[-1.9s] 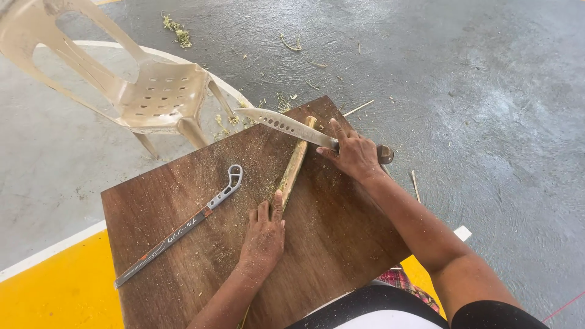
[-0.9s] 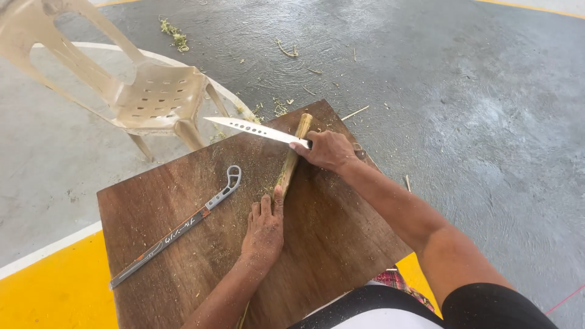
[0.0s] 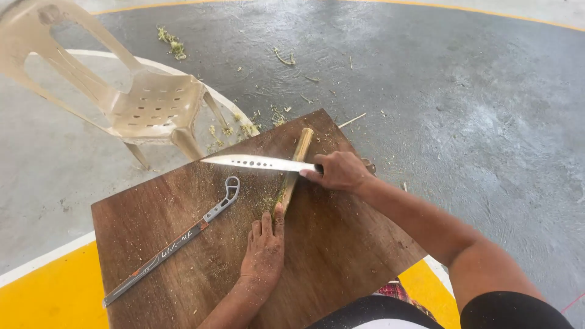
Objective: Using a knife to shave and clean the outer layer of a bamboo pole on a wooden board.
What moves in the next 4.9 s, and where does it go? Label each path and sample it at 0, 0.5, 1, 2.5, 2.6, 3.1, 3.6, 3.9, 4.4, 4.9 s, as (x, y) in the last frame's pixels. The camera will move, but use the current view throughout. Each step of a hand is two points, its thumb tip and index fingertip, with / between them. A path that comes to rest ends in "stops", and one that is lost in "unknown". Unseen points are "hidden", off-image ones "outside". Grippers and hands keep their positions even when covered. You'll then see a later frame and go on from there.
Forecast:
large knife with perforated blade: (283, 165) (285, 136) (282, 153) (282, 160) (289, 145) (290, 140) (287, 160) (293, 149) (289, 164) (300, 142)
left hand: (268, 247)/(275, 207) (266, 247)/(274, 207) (268, 247)/(274, 209) (265, 252)/(273, 213) (267, 259)/(274, 216) (264, 253)/(273, 213) (266, 252)/(272, 211) (267, 253)/(273, 213) (268, 250)/(273, 212) (288, 227)/(271, 201)
right hand: (306, 171)/(323, 170) (302, 152)/(315, 151) (302, 161)/(319, 165) (304, 165)/(318, 165) (305, 154)/(318, 156) (305, 152)/(318, 153) (311, 168)/(323, 169) (312, 155)/(324, 157) (311, 168)/(318, 163) (308, 155)/(328, 159)

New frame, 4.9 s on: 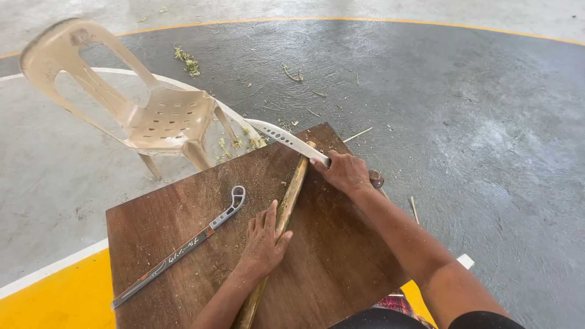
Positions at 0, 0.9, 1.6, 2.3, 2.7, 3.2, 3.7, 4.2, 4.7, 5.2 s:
large knife with perforated blade: (303, 149) (302, 161) (280, 176) (279, 188) (288, 153) (289, 160) (281, 175) (270, 210) (285, 163) (280, 185)
bamboo pole: (285, 210) (287, 209) (289, 208) (284, 217) (283, 213) (283, 216) (282, 214) (281, 224) (281, 219) (282, 217)
left hand: (289, 231)/(274, 205) (286, 242)/(278, 212) (274, 254)/(278, 214) (272, 262)/(277, 220) (271, 259)/(275, 217) (269, 259)/(274, 218) (269, 259)/(272, 217) (280, 248)/(272, 220) (279, 246)/(270, 215) (280, 247)/(271, 215)
right hand: (311, 162)/(331, 166) (311, 177)/(331, 177) (297, 186)/(309, 183) (298, 191)/(313, 189) (303, 171)/(318, 171) (303, 171)/(317, 171) (298, 187)/(316, 189) (292, 216)/(309, 211) (300, 181)/(312, 176) (300, 187)/(315, 187)

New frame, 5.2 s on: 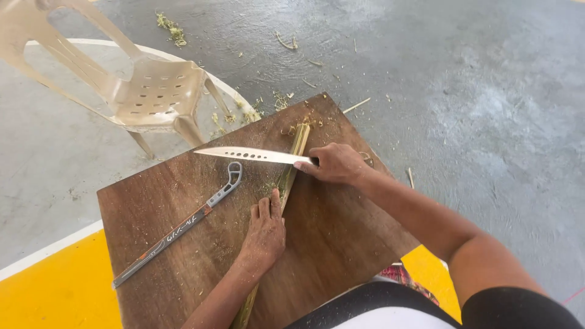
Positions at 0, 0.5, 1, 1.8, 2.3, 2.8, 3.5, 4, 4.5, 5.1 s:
large knife with perforated blade: (279, 158) (291, 121) (286, 137) (286, 139) (273, 169) (286, 120) (282, 155) (274, 173) (284, 130) (274, 152)
bamboo pole: (282, 190) (280, 191) (279, 196) (280, 192) (280, 194) (277, 193) (276, 201) stops
left hand: (281, 220)/(271, 189) (280, 221)/(271, 192) (280, 216)/(269, 194) (280, 214)/(268, 192) (279, 214)/(268, 192) (278, 217)/(266, 194) (282, 220)/(264, 211) stops
right hand: (300, 160)/(314, 159) (305, 142)/(314, 135) (302, 153)/(319, 158) (303, 152)/(317, 155) (293, 172)/(305, 165) (300, 138)/(311, 139) (302, 166)/(313, 160) (295, 178)/(311, 176) (300, 149)/(317, 150) (295, 157)/(308, 156)

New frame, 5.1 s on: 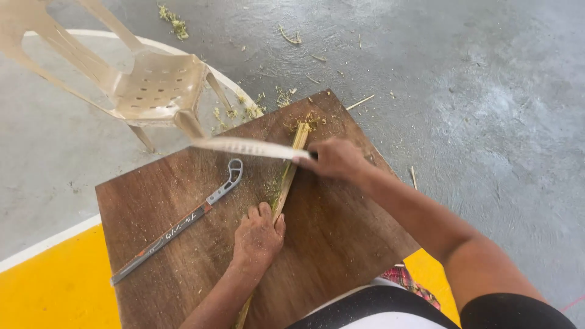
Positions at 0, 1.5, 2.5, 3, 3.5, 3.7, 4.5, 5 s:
large knife with perforated blade: (277, 152) (283, 136) (288, 130) (294, 123) (300, 131) (298, 128) (285, 141) (279, 150)
bamboo pole: (278, 203) (278, 204) (276, 201) (278, 203) (282, 191) (281, 187) (280, 191) (280, 195)
left hand: (281, 217)/(264, 213) (280, 218)/(264, 219) (281, 216)/(265, 218) (281, 216)/(264, 217) (280, 222)/(285, 189) (281, 215)/(285, 187) (283, 213)/(271, 183) (281, 214)/(272, 185)
right hand: (298, 157)/(311, 156) (303, 147)/(315, 145) (308, 139)/(317, 140) (313, 140)/(328, 142) (310, 145)/(331, 145) (309, 149)/(332, 144) (303, 157)/(325, 150) (299, 157)/(317, 152)

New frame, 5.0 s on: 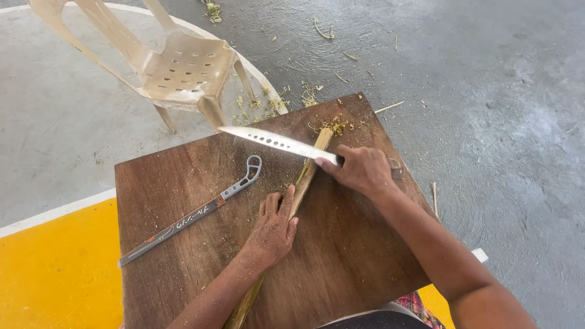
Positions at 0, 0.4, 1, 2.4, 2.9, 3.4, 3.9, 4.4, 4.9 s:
large knife with perforated blade: (301, 149) (300, 139) (301, 132) (298, 148) (307, 124) (303, 147) (311, 123) (309, 138) (308, 130)
left hand: (295, 217)/(289, 186) (295, 217)/(289, 185) (294, 218)/(288, 185) (296, 223)/(292, 189) (294, 228)/(292, 194) (293, 221)/(285, 192) (294, 218)/(286, 189) (294, 214)/(281, 196) (295, 214)/(281, 193)
right hand: (322, 160)/(340, 156) (319, 152)/(343, 154) (318, 150)/(342, 157) (318, 158)/(336, 154) (319, 141)/(342, 149) (321, 164)/(342, 166) (326, 136)/(349, 150) (324, 155)/(342, 156) (324, 153)/(338, 149)

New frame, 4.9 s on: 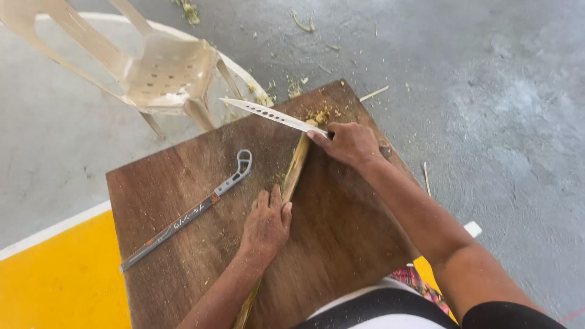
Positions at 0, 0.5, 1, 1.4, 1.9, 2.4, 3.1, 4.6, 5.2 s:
large knife with perforated blade: (292, 122) (285, 134) (294, 113) (292, 156) (289, 155) (302, 133) (292, 128) (287, 137) (283, 166)
left hand: (287, 204)/(273, 186) (286, 204)/(272, 185) (287, 204)/(273, 183) (287, 208)/(275, 184) (284, 209)/(271, 185) (288, 214)/(281, 184) (291, 213)/(283, 183) (290, 212)/(282, 183) (292, 217)/(284, 185)
right hand: (310, 142)/(324, 138) (306, 144)/(320, 141) (311, 130)/(330, 137) (314, 169)/(338, 169) (308, 168)/(321, 155) (316, 148)/(338, 147) (309, 147)/(325, 143) (307, 146)/(323, 142) (303, 174)/(318, 163)

